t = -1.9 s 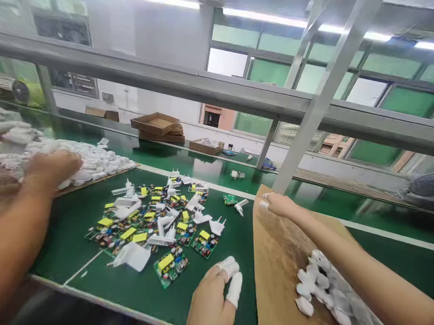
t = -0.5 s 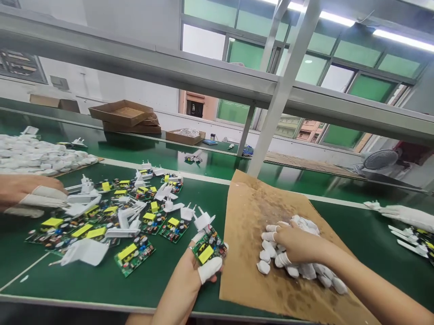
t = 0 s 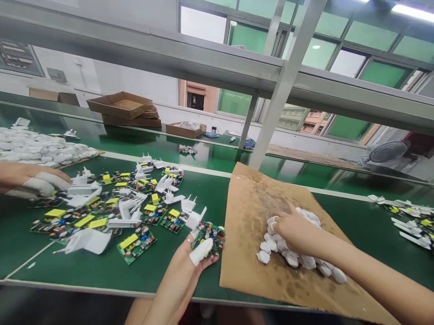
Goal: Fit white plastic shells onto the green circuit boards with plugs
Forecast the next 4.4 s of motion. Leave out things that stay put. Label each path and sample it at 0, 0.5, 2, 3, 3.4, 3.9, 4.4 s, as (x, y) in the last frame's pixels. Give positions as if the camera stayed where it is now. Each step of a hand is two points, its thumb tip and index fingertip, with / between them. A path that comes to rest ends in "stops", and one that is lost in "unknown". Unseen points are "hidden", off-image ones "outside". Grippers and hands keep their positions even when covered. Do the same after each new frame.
green circuit board with white plug: (209, 237) (210, 239) (208, 250) (215, 241) (217, 238) (209, 244) (209, 245)
small white oval piece: hidden (264, 216) (230, 235) (245, 227) (221, 242) (209, 242) (210, 245)
small white oval piece: hidden hidden hidden hidden hidden (261, 232) (216, 237)
left hand: (213, 237)/(208, 222) (211, 238)/(208, 221) (201, 229)/(218, 237) (215, 230)/(214, 226) (228, 238)/(221, 225) (213, 234)/(211, 231) (208, 233)/(206, 224)
right hand: (294, 232)/(281, 240) (285, 219)/(277, 226) (242, 248)/(232, 235) (251, 242)/(248, 230) (231, 254)/(223, 242) (262, 242)/(259, 225) (212, 244)/(209, 224)

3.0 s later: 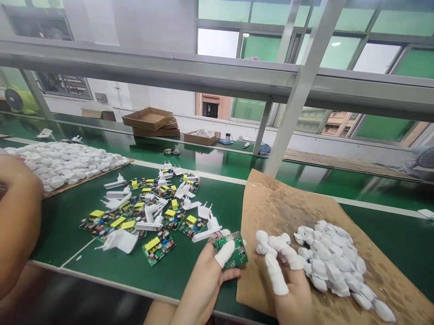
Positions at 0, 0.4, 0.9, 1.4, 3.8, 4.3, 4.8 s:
green circuit board with white plug: (231, 250) (233, 247) (225, 253) (225, 254) (248, 247) (245, 248) (224, 238)
small white oval piece: (262, 238) (237, 251) (225, 251) (226, 254) (250, 246) (247, 247) hidden
small white oval piece: hidden hidden (279, 245) (233, 246) hidden hidden hidden
left hand: (231, 238)/(230, 234) (244, 248)/(236, 234) (229, 243)/(227, 239) (224, 241)/(222, 232) unknown
right hand: (269, 255)/(266, 241) (248, 265)/(239, 252) (282, 256)/(278, 237) (228, 254)/(225, 232) (265, 234)/(246, 227) (258, 231)/(244, 227) (222, 255)/(230, 213)

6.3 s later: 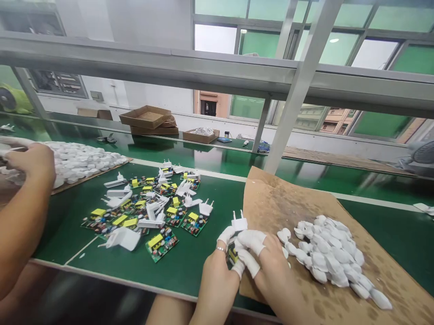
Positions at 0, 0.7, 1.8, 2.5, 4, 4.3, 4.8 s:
green circuit board with white plug: (235, 252) (241, 250) (219, 239) (203, 158) stops
green circuit board with white plug: hidden hidden hidden (165, 192) (242, 245) stops
small white oval piece: hidden hidden hidden hidden (254, 245) (246, 250) (241, 247)
left hand: (238, 259)/(235, 231) (232, 237)/(234, 231) (203, 238)/(215, 226) (165, 194)/(166, 190) (238, 234)/(242, 227) (254, 247)/(241, 229) (247, 243)/(241, 229)
right hand: (244, 251)/(237, 243) (241, 263)/(248, 234) (227, 256)/(227, 217) (233, 188)/(237, 184) (260, 254)/(255, 240) (248, 261)/(251, 235) (243, 255)/(241, 232)

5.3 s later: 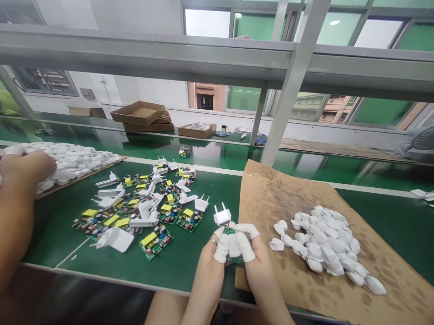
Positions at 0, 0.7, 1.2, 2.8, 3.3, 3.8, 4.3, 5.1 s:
green circuit board with white plug: (233, 244) (235, 246) (237, 245) (271, 241) (260, 244) (250, 247) (243, 251) (249, 262)
left hand: (229, 233)/(231, 222) (244, 244)/(235, 223) (238, 238)/(236, 225) unknown
right hand: (238, 233)/(232, 233) (241, 234)/(234, 226) (236, 244)/(232, 225) (258, 253)/(258, 248) (260, 240)/(256, 236) (264, 243)/(250, 230) (261, 246)/(251, 237) (249, 272)/(251, 237)

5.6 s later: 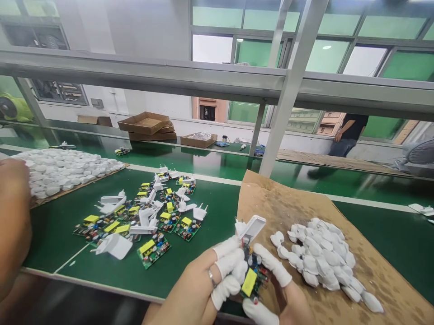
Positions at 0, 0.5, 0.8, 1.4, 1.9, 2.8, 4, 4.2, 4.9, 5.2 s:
green circuit board with white plug: (252, 276) (242, 266) (224, 256) (208, 172) (210, 167) stops
green circuit board with white plug: (187, 227) (187, 227) (187, 227) (187, 227) (183, 233) (225, 246) (224, 254) (224, 253) (219, 250) (219, 253)
small white oval piece: hidden hidden hidden hidden hidden hidden (262, 240) (256, 238) (230, 243) (232, 249)
left hand: (232, 279)/(245, 248) (238, 258)/(236, 242) (221, 263)/(219, 238) (221, 258)/(227, 254) (224, 265)/(227, 255) (229, 242)/(227, 231) (222, 242)/(222, 229) (219, 239)/(220, 228) (226, 243)/(219, 228) (228, 244)/(223, 230)
right hand: (251, 296)/(253, 251) (251, 278)/(250, 242) (240, 275)/(233, 237) (232, 183)/(232, 169) (199, 227)/(201, 222) (284, 238)/(278, 238) (264, 241)/(263, 235) (257, 242)/(252, 235) (240, 249)/(232, 238) (235, 257)/(226, 239)

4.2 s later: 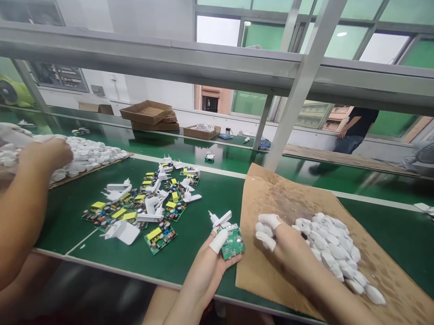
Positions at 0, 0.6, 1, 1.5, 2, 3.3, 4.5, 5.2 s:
green circuit board with white plug: (231, 243) (225, 240) (226, 243) (226, 242) (224, 249) (234, 252) (236, 246) (237, 221)
small white oval piece: (261, 229) (237, 234) (239, 239) (227, 242) (221, 248) (235, 251) (238, 249) hidden
left hand: (225, 229)/(225, 218) (233, 233)/(224, 218) (235, 234)/(229, 221) (227, 230)/(224, 217) (210, 228)/(220, 219) (229, 240)/(230, 224) (236, 230)/(233, 219) (224, 225)/(229, 215)
right hand: (262, 234)/(257, 226) (247, 239)/(238, 228) (242, 247)/(232, 229) (264, 237)/(260, 216) (223, 248)/(220, 232) (243, 232)/(229, 244) (246, 242)/(231, 232) (245, 235)/(233, 217)

